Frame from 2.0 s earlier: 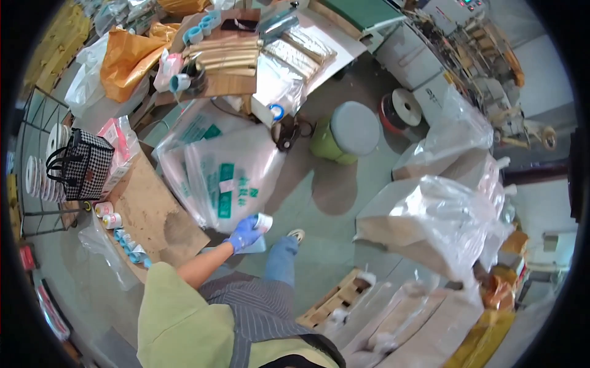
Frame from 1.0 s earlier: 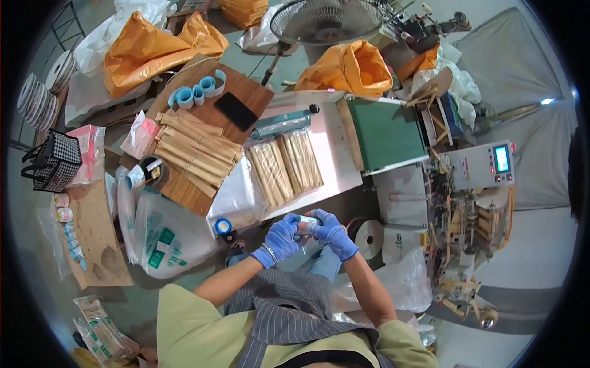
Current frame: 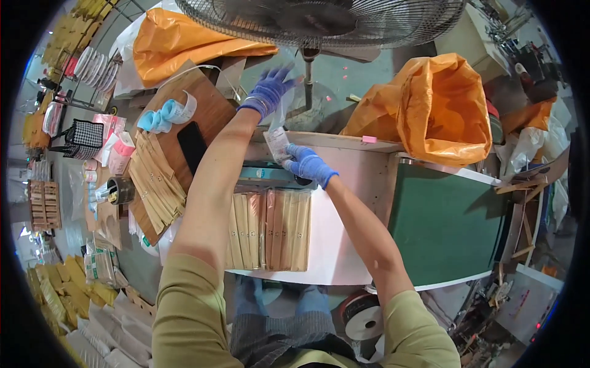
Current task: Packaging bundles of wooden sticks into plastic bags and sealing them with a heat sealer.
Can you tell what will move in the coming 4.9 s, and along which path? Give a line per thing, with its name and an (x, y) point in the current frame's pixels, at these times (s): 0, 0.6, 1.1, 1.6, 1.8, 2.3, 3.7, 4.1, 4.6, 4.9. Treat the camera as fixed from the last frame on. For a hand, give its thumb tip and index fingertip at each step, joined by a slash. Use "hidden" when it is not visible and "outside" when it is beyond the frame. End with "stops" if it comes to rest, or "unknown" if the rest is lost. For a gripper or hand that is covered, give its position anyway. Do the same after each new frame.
small bunch of bare wooden sticks: hidden hidden hidden (429, 349) (429, 349) (429, 349) outside hidden hidden hidden
left hand: (282, 83)/(293, 75) (187, 192)/(185, 174) (246, 285)/(253, 274) (419, 265)/(432, 252) (430, 268)/(448, 257) (429, 264)/(449, 256) (409, 284)/(420, 269) (402, 308)/(407, 294) (413, 309)/(415, 301) (452, 346)/(455, 345)
right hand: (287, 160)/(283, 150) (293, 151)/(293, 157) (301, 347)/(301, 347) (433, 344)/(431, 341) (415, 363)/(413, 363) (420, 358)/(420, 358) outside unknown

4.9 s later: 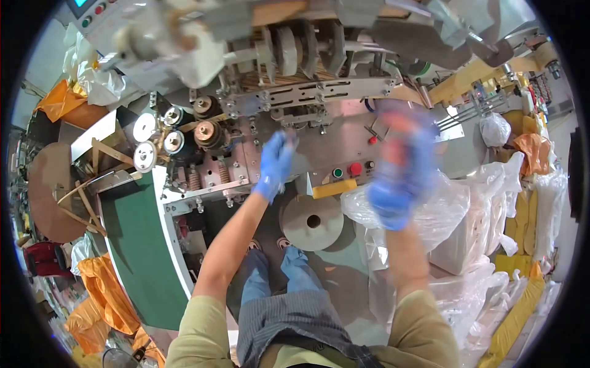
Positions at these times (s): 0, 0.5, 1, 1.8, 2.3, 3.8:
left hand: (291, 143)/(292, 133) (289, 89)/(281, 87) (294, 98)/(285, 89) (286, 97)/(282, 92) (289, 93)/(284, 90) (310, 128)/(311, 124)
right hand: (399, 136)/(396, 107) (337, 103)/(335, 96) (345, 105)/(344, 98) (342, 97)/(343, 93) (337, 92)/(337, 87) (433, 38)/(437, 19)

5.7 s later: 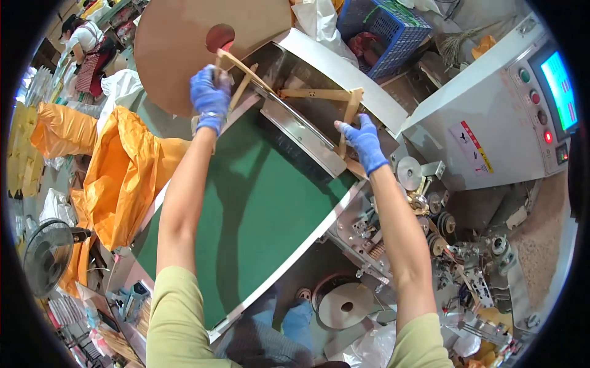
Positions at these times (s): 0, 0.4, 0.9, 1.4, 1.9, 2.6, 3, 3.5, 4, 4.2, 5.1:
tangled bunch of brown paper stick wrappers: (279, 93) (273, 84) (333, 206) (380, 174) (302, 97) (359, 144) (277, 69) (368, 158) (414, 184) (413, 179) (187, 86)
left hand: (222, 75)/(203, 63) (248, 33)/(251, 32) (250, 158)/(247, 159) (340, 187)/(356, 155) (271, 100)/(294, 87) (361, 164)/(358, 146) (277, 81)/(276, 73) (366, 177)/(360, 167) (393, 184)/(402, 168) (388, 176)/(398, 162) (157, 102)/(159, 86)
right hand: (340, 124)/(352, 113) (314, 67)/(319, 62) (339, 188)/(339, 189) (382, 185)/(394, 179) (356, 276)/(356, 273) (347, 321)/(346, 320) (358, 331)/(357, 331) (358, 317)/(355, 317) (348, 328)/(347, 328) (348, 332)/(348, 331) (363, 336)/(363, 335)

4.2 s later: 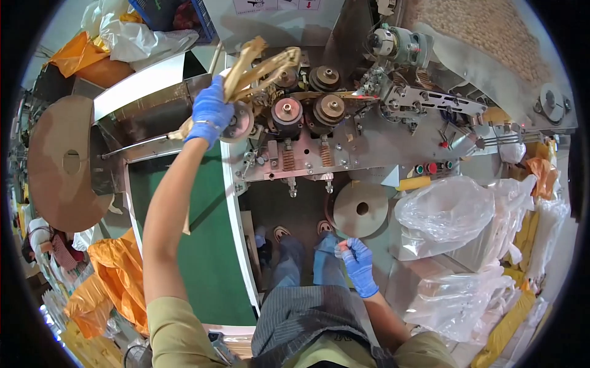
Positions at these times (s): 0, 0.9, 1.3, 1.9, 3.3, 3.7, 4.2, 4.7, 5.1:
tangled bunch of brown paper stick wrappers: (238, 83) (85, 202) (203, 240) stops
left hand: (230, 100)/(226, 81) (86, 225)/(79, 217) (216, 171)/(194, 140) (264, 88)/(266, 79) (149, 138)/(143, 140) (351, 160)/(361, 142) (401, 95)/(404, 85) (400, 100)/(400, 91) (404, 94)/(401, 88)
right hand: (344, 248)/(342, 247) (366, 240)/(364, 240) (347, 247)/(346, 247) (366, 253)/(364, 252) (403, 198)/(412, 185) (406, 193)/(413, 181) (404, 186)/(412, 170) stops

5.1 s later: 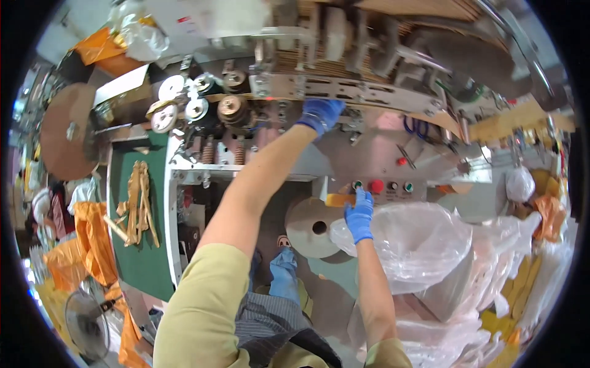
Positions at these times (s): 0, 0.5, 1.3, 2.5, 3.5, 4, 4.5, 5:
tangled bunch of brown paper stick wrappers: (137, 204) (137, 204) (137, 204) (132, 228) (138, 217) (127, 209) (117, 222) (107, 232)
folded strip of brown paper stick wrappers: hidden hidden hidden (155, 92) (107, 116) (91, 210) (91, 210) hidden
long strip of brown paper stick wrappers: hidden hidden hidden hidden hidden (112, 124) (93, 165) (85, 215)
left hand: (341, 99)/(341, 93) (338, 98)/(334, 91) (211, 265)/(205, 257) (145, 241)/(135, 239) (145, 246)/(128, 254) (149, 214)/(136, 227) (150, 236)/(138, 241) (138, 264)/(139, 263)
right hand: (349, 203)/(359, 186) (347, 204)/(364, 185) (354, 204)/(371, 184) (174, 144)/(172, 137) (141, 134)/(145, 115) (122, 151)/(116, 143) (107, 188)/(105, 187) (112, 239)/(113, 237)

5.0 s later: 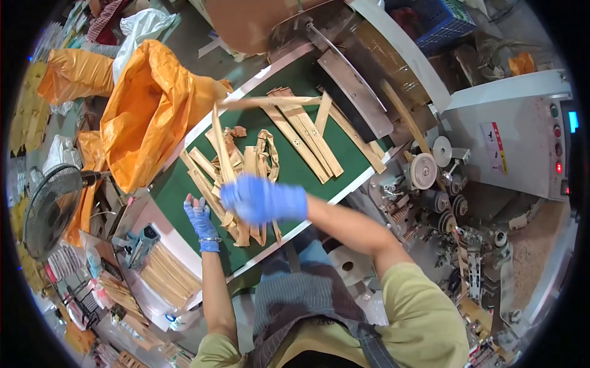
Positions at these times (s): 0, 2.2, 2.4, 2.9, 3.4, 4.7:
tangled bunch of brown paper stick wrappers: (230, 184) (201, 214) (203, 208) (145, 210) hidden hidden
paper-wrapped stick packet: hidden hidden (370, 88) (370, 88) (370, 88) (328, 91)
left hand: (195, 200)/(192, 194) (215, 218)/(202, 216) (221, 213)/(195, 222) (173, 224)/(152, 221) (183, 99)/(167, 72) (211, 262)/(198, 253)
right hand: (240, 207)/(242, 203) (485, 146)/(496, 129) (303, 221)/(292, 209) (303, 189)/(296, 186) (330, 178)/(328, 168) (316, 117)/(322, 107)

